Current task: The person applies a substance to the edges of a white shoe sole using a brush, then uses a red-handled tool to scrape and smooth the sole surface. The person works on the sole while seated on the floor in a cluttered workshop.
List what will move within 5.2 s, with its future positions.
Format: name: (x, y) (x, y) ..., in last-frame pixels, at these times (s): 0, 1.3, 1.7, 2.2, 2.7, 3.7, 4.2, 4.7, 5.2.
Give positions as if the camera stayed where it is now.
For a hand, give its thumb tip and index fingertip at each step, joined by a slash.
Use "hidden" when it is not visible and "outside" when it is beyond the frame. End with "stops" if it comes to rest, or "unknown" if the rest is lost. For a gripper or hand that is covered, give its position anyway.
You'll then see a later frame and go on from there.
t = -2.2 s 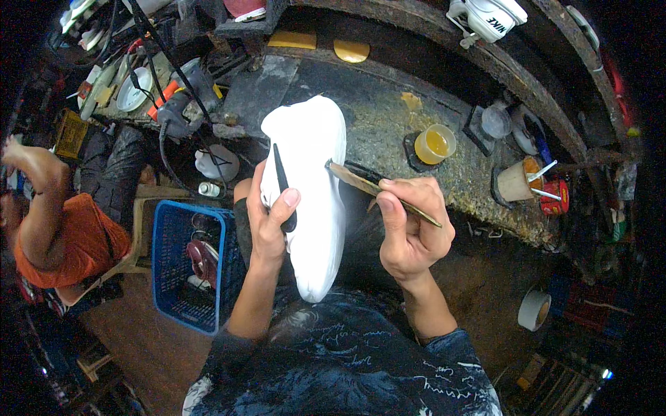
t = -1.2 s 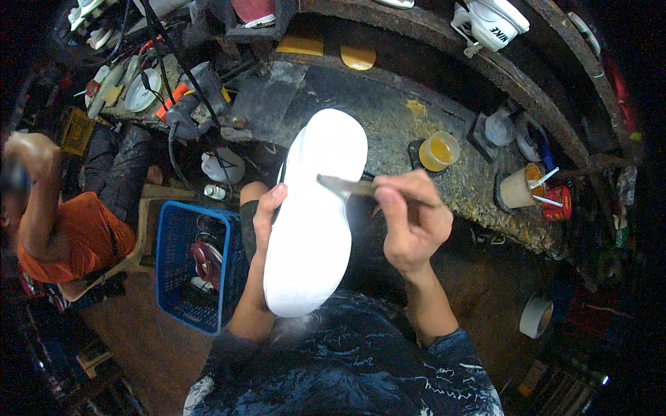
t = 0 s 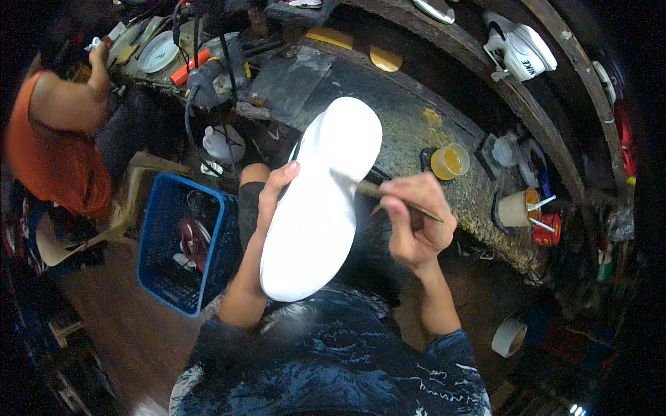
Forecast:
white sneaker with black swoosh: (318, 200) (327, 192) (315, 180) (307, 173) (320, 161) (313, 141) stops
flat wooden glue brush: (383, 194) (389, 201) (470, 190) (474, 161) (494, 186) (399, 179) (396, 194) (394, 207) (391, 214)
left hand: (289, 165)/(336, 168) (302, 164)/(312, 148) (270, 149)/(307, 151) (262, 154)/(302, 149) (284, 150)/(303, 136) (308, 155)/(277, 124) (309, 149)/(270, 124) (313, 148)/(271, 121) (319, 145)/(276, 118)
right hand: (386, 194)/(393, 185) (388, 205)/(395, 193) (483, 188)/(484, 181) (481, 154)/(482, 154) (507, 187)/(499, 184) (408, 177)/(410, 168) (394, 193)/(402, 184) (392, 206)/(401, 198) (385, 216)/(397, 206)

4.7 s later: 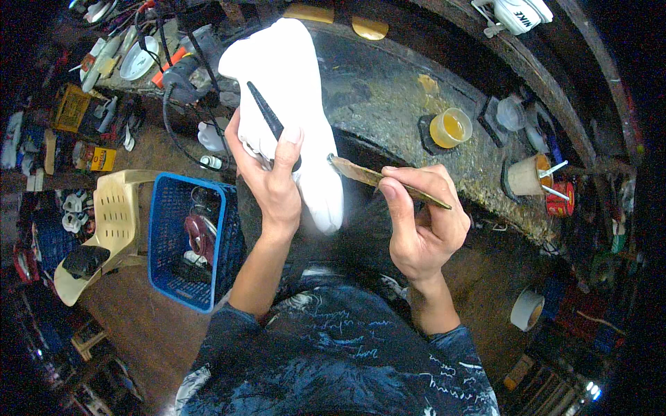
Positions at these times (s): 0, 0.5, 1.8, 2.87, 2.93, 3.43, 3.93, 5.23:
white sneaker with black swoosh: (290, 121) (295, 120) (298, 123) (304, 124) (304, 124) (316, 137) (314, 129) (323, 145)
flat wooden glue brush: (386, 182) (384, 190) (386, 220) (375, 232) (375, 233) (408, 183) (403, 179) (380, 187)
left hand: (291, 128)/(249, 107) (298, 123)/(254, 102) (293, 112)/(262, 99) (301, 106)/(266, 95) (301, 106)/(266, 95) (310, 115)/(285, 101) (321, 127)/(273, 96) (295, 119)/(311, 111)
right hand: (384, 181)/(392, 171) (378, 193)/(388, 180) (379, 222)/(393, 212) (370, 248)/(382, 237) (371, 249)/(382, 238) (422, 182)/(419, 174) (406, 176)/(409, 167) (397, 177)/(389, 173)

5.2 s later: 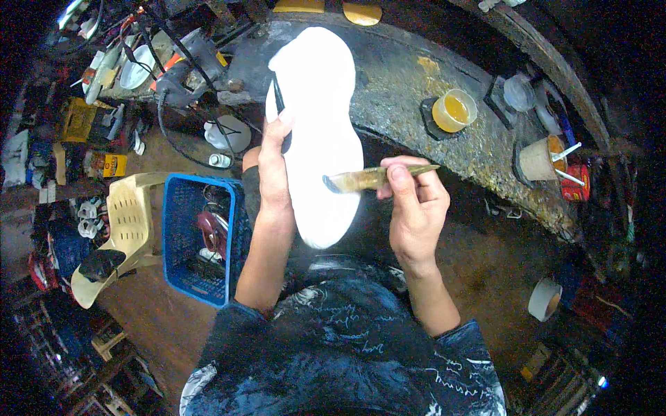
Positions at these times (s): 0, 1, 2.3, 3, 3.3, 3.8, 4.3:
white sneaker with black swoosh: (317, 137) (318, 144) (323, 133) (332, 124) (332, 123) (333, 121) (338, 128)
flat wooden glue brush: (379, 177) (351, 222) (462, 156) (423, 155) (426, 172) (420, 190) (397, 218)
left hand: (285, 113)/(304, 104) (282, 107)/(314, 103) (291, 82)/(315, 80) (298, 74)/(305, 82) (299, 72)/(300, 85) (298, 67)/(303, 75) (307, 74)/(324, 76)
right hand: (396, 166)/(388, 161) (389, 204)/(388, 200) (483, 138)/(468, 139) (445, 147)/(438, 137) (440, 165)/(438, 157) (433, 186)/(434, 177) (410, 216)/(413, 200)

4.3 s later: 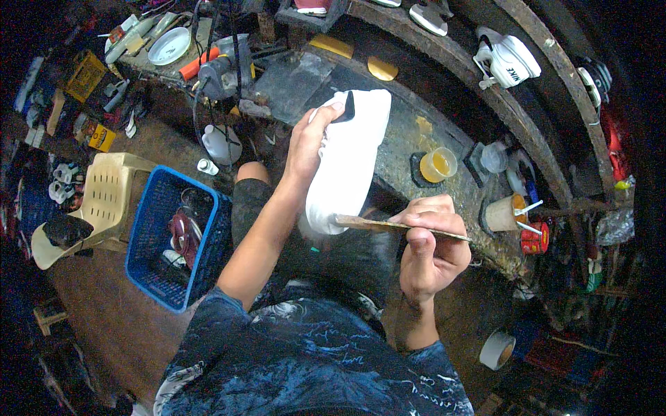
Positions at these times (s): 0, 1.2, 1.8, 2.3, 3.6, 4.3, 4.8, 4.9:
white sneaker with black swoosh: (347, 159) (331, 171) (327, 167) (318, 173) (320, 146) (297, 161) (324, 168) (326, 171)
flat wooden glue brush: (398, 228) (341, 207) (320, 244) (377, 199) (443, 176) (456, 163) (482, 183) (463, 189)
left hand: (336, 108)/(345, 114) (325, 126)/(353, 138) (316, 147)/(331, 136) (316, 155)/(316, 139) (295, 181)/(292, 128) (281, 194)/(278, 151) (302, 204)/(309, 149) (306, 204)/(311, 148)
right hand: (409, 227)/(411, 217) (340, 219)/(348, 208) (333, 239)/(336, 234) (380, 215)/(396, 203) (418, 189)/(446, 158) (475, 157)/(468, 159) (497, 184)/(482, 179) (488, 185)/(473, 182)

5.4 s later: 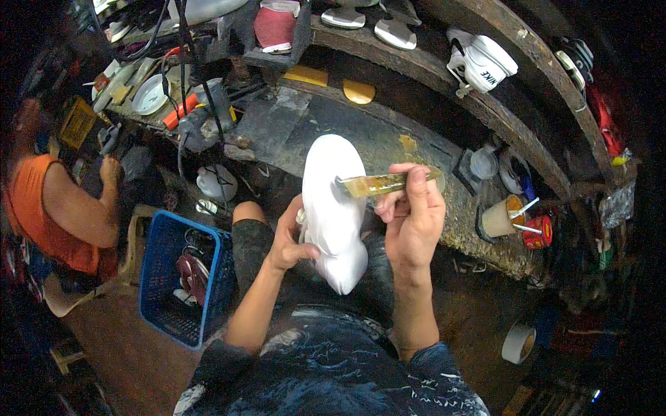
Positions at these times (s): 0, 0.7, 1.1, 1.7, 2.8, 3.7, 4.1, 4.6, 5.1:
flat wooden glue brush: (387, 183) (414, 178) (419, 187) (415, 205) (408, 223) (407, 228) (408, 229) (407, 229) (403, 233)
left hand: (319, 256)/(316, 191) (332, 258)/(316, 189) (333, 254)/(315, 187) (332, 252)/(314, 183) (333, 248)/(315, 181) (332, 243)/(313, 177) (334, 241)/(314, 176) stops
right hand: (424, 167)/(396, 168) (441, 174)/(421, 170) (446, 185)/(428, 177) (428, 207)/(423, 197) (404, 226)/(415, 214) (405, 230)/(409, 219) (411, 233)/(412, 220) (416, 235)/(412, 220) (402, 237)/(407, 226)

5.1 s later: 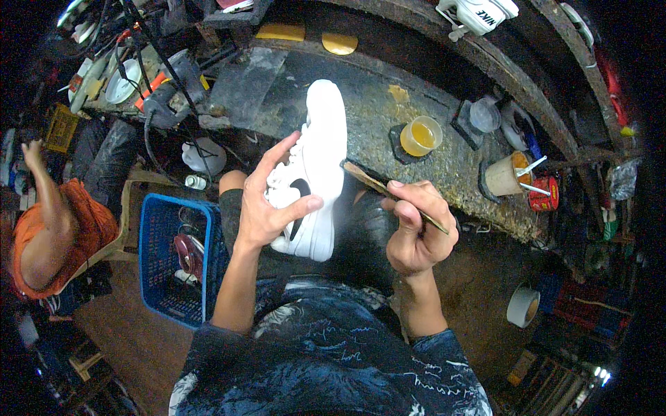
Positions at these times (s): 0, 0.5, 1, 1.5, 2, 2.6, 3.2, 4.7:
white sneaker with black swoosh: (313, 172) (314, 173) (313, 175) (316, 178) (315, 180) (320, 191) (320, 193) (323, 197)
flat wooden glue brush: (393, 194) (381, 200) (375, 207) (391, 190) (380, 202) (393, 180) (376, 198) (380, 214)
left hand: (321, 203)/(294, 137) (321, 198)/(291, 135) (320, 195)/(292, 135) (323, 199)/(297, 138) (323, 194)/(297, 139) (323, 192)/(307, 147) (320, 181)/(308, 148) (303, 171)/(317, 157)
right hand: (393, 199)/(398, 186) (375, 207)/(384, 191) (363, 221)/(375, 202) (377, 198)/(397, 181) (370, 212)/(382, 193) (419, 179)/(406, 167) (369, 206)/(386, 192) (392, 228)/(390, 205)

